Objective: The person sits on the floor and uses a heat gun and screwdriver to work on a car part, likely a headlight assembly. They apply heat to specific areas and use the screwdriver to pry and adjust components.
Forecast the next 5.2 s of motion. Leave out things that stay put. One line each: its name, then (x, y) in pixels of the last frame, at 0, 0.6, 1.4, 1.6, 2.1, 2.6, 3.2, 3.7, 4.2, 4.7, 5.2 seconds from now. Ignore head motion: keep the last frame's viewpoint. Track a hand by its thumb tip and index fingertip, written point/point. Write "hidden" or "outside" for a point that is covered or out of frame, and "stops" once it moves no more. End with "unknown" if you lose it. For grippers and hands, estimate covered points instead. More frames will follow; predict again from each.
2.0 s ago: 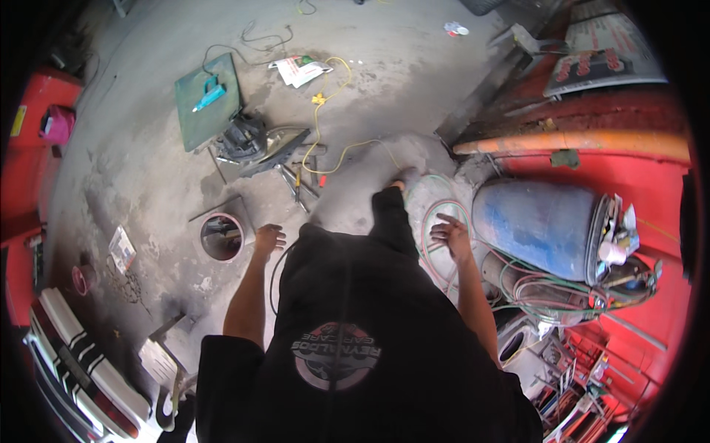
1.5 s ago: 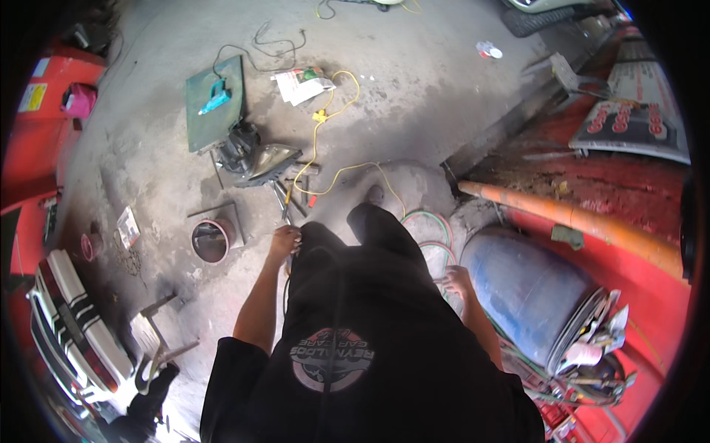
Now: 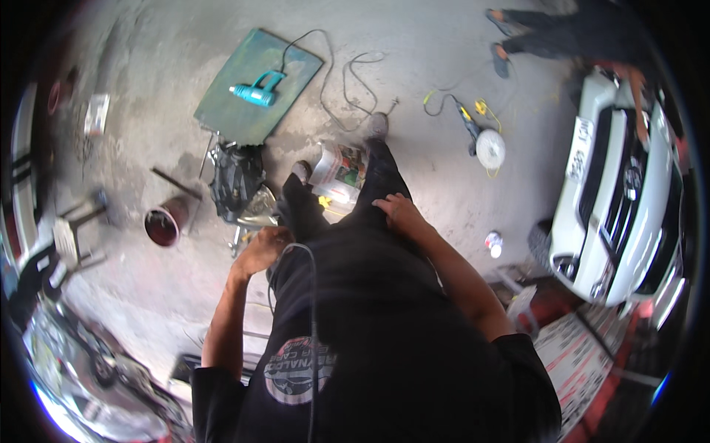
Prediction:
folded newspaper: (341, 169) (341, 169) (340, 159) (343, 159) (352, 143) (352, 143) (352, 143) (352, 143) hidden hidden hidden
left hand: (288, 246)/(290, 243) (333, 175)/(317, 163) (325, 183)/(326, 175) (333, 187)/(336, 175) (346, 179)/(352, 177) (352, 177)/(355, 174) (352, 178)/(355, 176) (343, 159)/(344, 157) (382, 153)/(379, 147) (362, 157)/(357, 155) (317, 170)/(312, 174)
right hand: (390, 214)/(375, 203) (386, 176)/(375, 174) (347, 104)/(342, 102) (343, 93)/(339, 90) (348, 81)/(343, 76) (349, 81)/(344, 76) (352, 84)/(347, 77) (350, 72)/(345, 63) (371, 106)/(364, 98) (371, 134)/(362, 129) (373, 161)/(367, 157)

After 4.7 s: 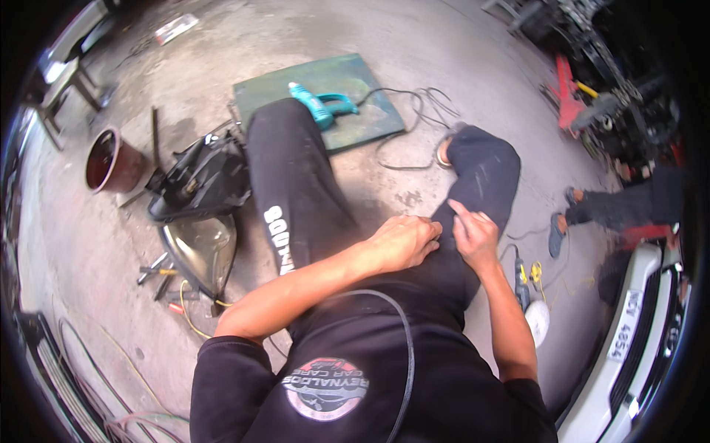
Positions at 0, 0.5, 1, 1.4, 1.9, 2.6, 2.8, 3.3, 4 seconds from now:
black headlight housing: (202, 177) (202, 177) (202, 177) (211, 185) (208, 184) (197, 186) (173, 192) (223, 122) (264, 149)
left hand: (436, 246)/(426, 240) (349, 220)/(334, 222) (277, 169)/(285, 182) (260, 198)/(242, 207) (200, 202)/(205, 217) (179, 196)/(175, 209) (146, 203)/(141, 216) (186, 102)/(183, 113) (228, 123)/(214, 116)
right hand: (460, 220)/(454, 202) (447, 264)/(441, 252) (471, 246)/(466, 230) (508, 179)/(503, 161) (485, 150)/(481, 139) (484, 159)/(480, 149) (481, 159)/(477, 149) (473, 155)/(469, 146) (467, 158)/(464, 154)

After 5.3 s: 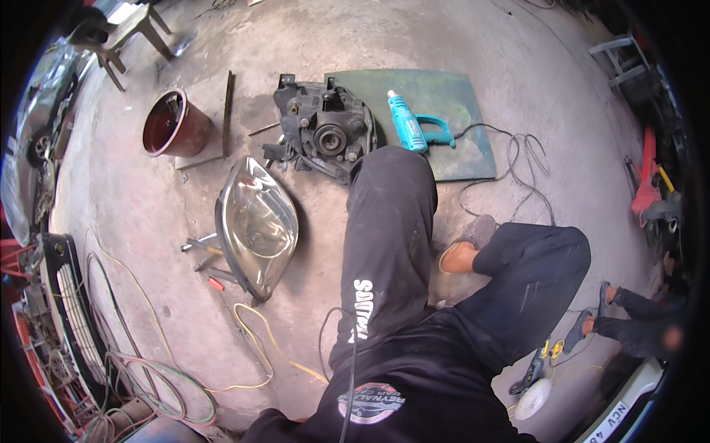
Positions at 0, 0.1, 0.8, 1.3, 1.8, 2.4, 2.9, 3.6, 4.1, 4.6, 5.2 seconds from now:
yellow extension socket with cord: hidden hidden (539, 343) (521, 238) (514, 233) (514, 233) (514, 233) (516, 208) (521, 198) (528, 202) (519, 240)
black power plug with cord: (544, 227) (544, 227) (544, 227) (544, 227) (544, 227) (533, 232) (478, 206) (495, 174) (512, 174) (520, 178) hidden
left hand: (328, 372)/(326, 366) (323, 375)/(321, 370) (308, 336)/(308, 334) (364, 129)/(364, 125) (448, 240)/(449, 236) (443, 235)/(440, 232) (475, 214)/(474, 216) (494, 184)/(492, 180) (509, 180)/(508, 174) (516, 190)/(518, 181) (496, 194)/(491, 185)
right hand: (444, 248)/(439, 247) (430, 244)/(426, 243) (539, 342)/(539, 342) (515, 246)/(517, 246) (501, 258)/(509, 250) (531, 235)/(535, 234) (492, 219)/(489, 212) (506, 226)/(529, 198) (522, 218)/(525, 187) (541, 214)/(523, 193) (518, 238)/(517, 234)

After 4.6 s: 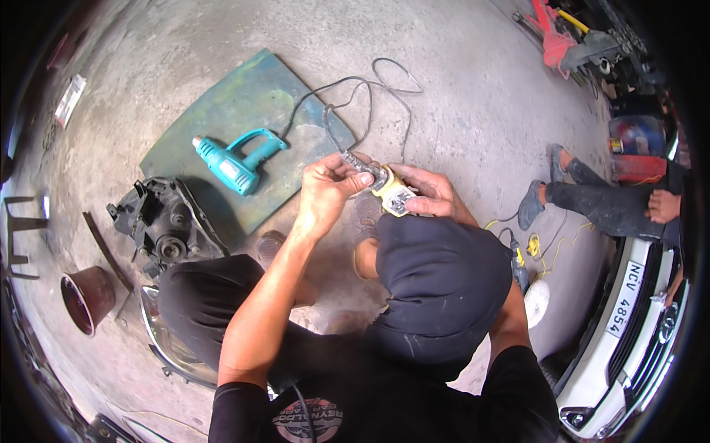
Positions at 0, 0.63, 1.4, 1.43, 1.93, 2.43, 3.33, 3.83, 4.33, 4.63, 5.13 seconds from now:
teal heat gun: (229, 166) (229, 166) (229, 166) (229, 166) (229, 166) (229, 166) (226, 156) (203, 68) (240, 49) (225, 56) (213, 69)
black headlight housing: (167, 226) (167, 226) (167, 226) (167, 226) (167, 226) (167, 226) (172, 226) (222, 201) (217, 209) (219, 208) (208, 218)
yellow extension socket with cord: (393, 192) (427, 191) hidden hidden hidden hidden hidden hidden hidden hidden hidden
left hand: (371, 179)/(370, 162) (348, 199)/(341, 181) (171, 422)/(159, 401) (155, 421)/(141, 400) (99, 270)/(101, 260) (179, 266)/(184, 274) (215, 249)/(215, 246) (258, 259)/(246, 251) (218, 256)/(198, 251) (222, 202)/(198, 188) (207, 228)/(191, 218)
right hand: (416, 206)/(386, 173) (424, 191)/(423, 182) (221, 218)/(197, 164) (216, 227)/(192, 179) (263, 236)/(254, 217) (268, 174)/(255, 148) (244, 166)/(251, 140) (258, 86)/(259, 96) (282, 79)/(279, 83) (268, 83)/(272, 90) (266, 88)/(257, 89)

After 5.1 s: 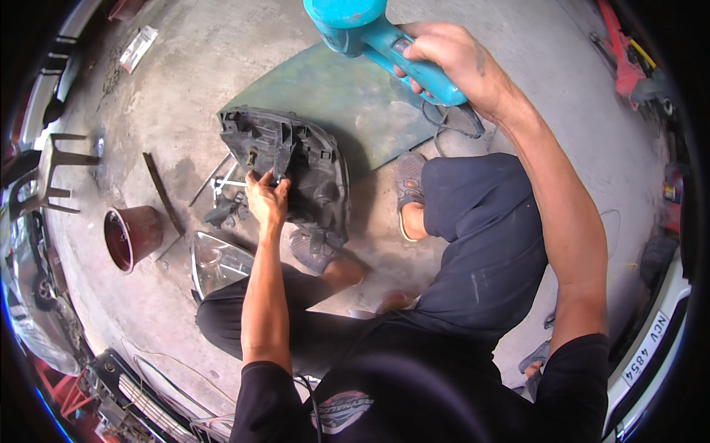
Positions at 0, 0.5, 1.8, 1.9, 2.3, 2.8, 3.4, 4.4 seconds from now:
teal heat gun: (347, 20) (352, 12) (380, 49) (379, 51) (370, 61) (378, 59) (386, 51) (393, 60)
black headlight housing: (288, 172) (290, 168) (293, 169) (295, 171) (300, 166) (308, 147) (306, 157) (311, 178)
left hand: (286, 181)/(270, 169) (302, 182)/(275, 187) (318, 174)/(282, 179) (314, 174)/(279, 187) (311, 168)/(290, 179) (307, 144)/(277, 173) (317, 157)/(299, 184) (315, 198)/(305, 204)
right hand: (408, 49)/(389, 50) (415, 46)/(399, 59) (463, 127)/(430, 116) (461, 124)/(428, 115) (451, 133)/(421, 122) (449, 140)/(418, 122) (454, 131)/(420, 107) (469, 143)/(425, 138)

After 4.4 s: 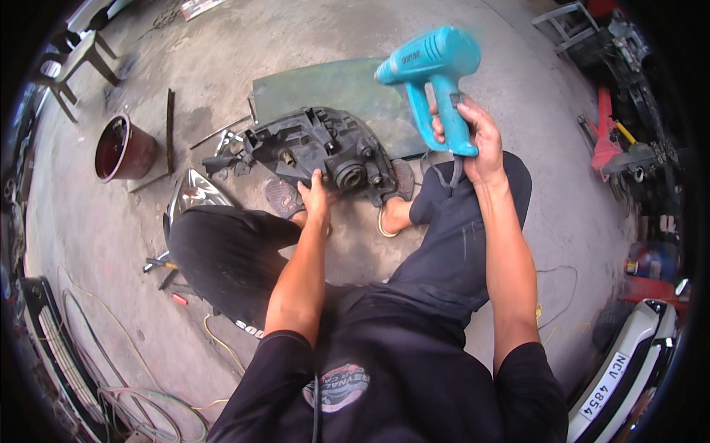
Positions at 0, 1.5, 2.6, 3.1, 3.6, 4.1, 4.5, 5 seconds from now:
teal heat gun: (432, 59) (387, 95) (416, 80) (399, 111) (392, 111) (388, 109) (386, 106) (386, 113)
left hand: (317, 169)/(300, 180) (324, 180)/(286, 177) (313, 181)/(295, 169) (324, 175)/(295, 174) (318, 174)/(297, 170) (318, 177)/(301, 170) (309, 166)/(292, 159) (305, 162)/(286, 158)
right hand: (465, 102)/(440, 99) (422, 114)/(404, 114) (425, 117)/(416, 116) (410, 133)/(412, 136) (408, 131)/(410, 137) (401, 129)/(404, 134) (401, 126)/(404, 132) (396, 134)/(399, 141)

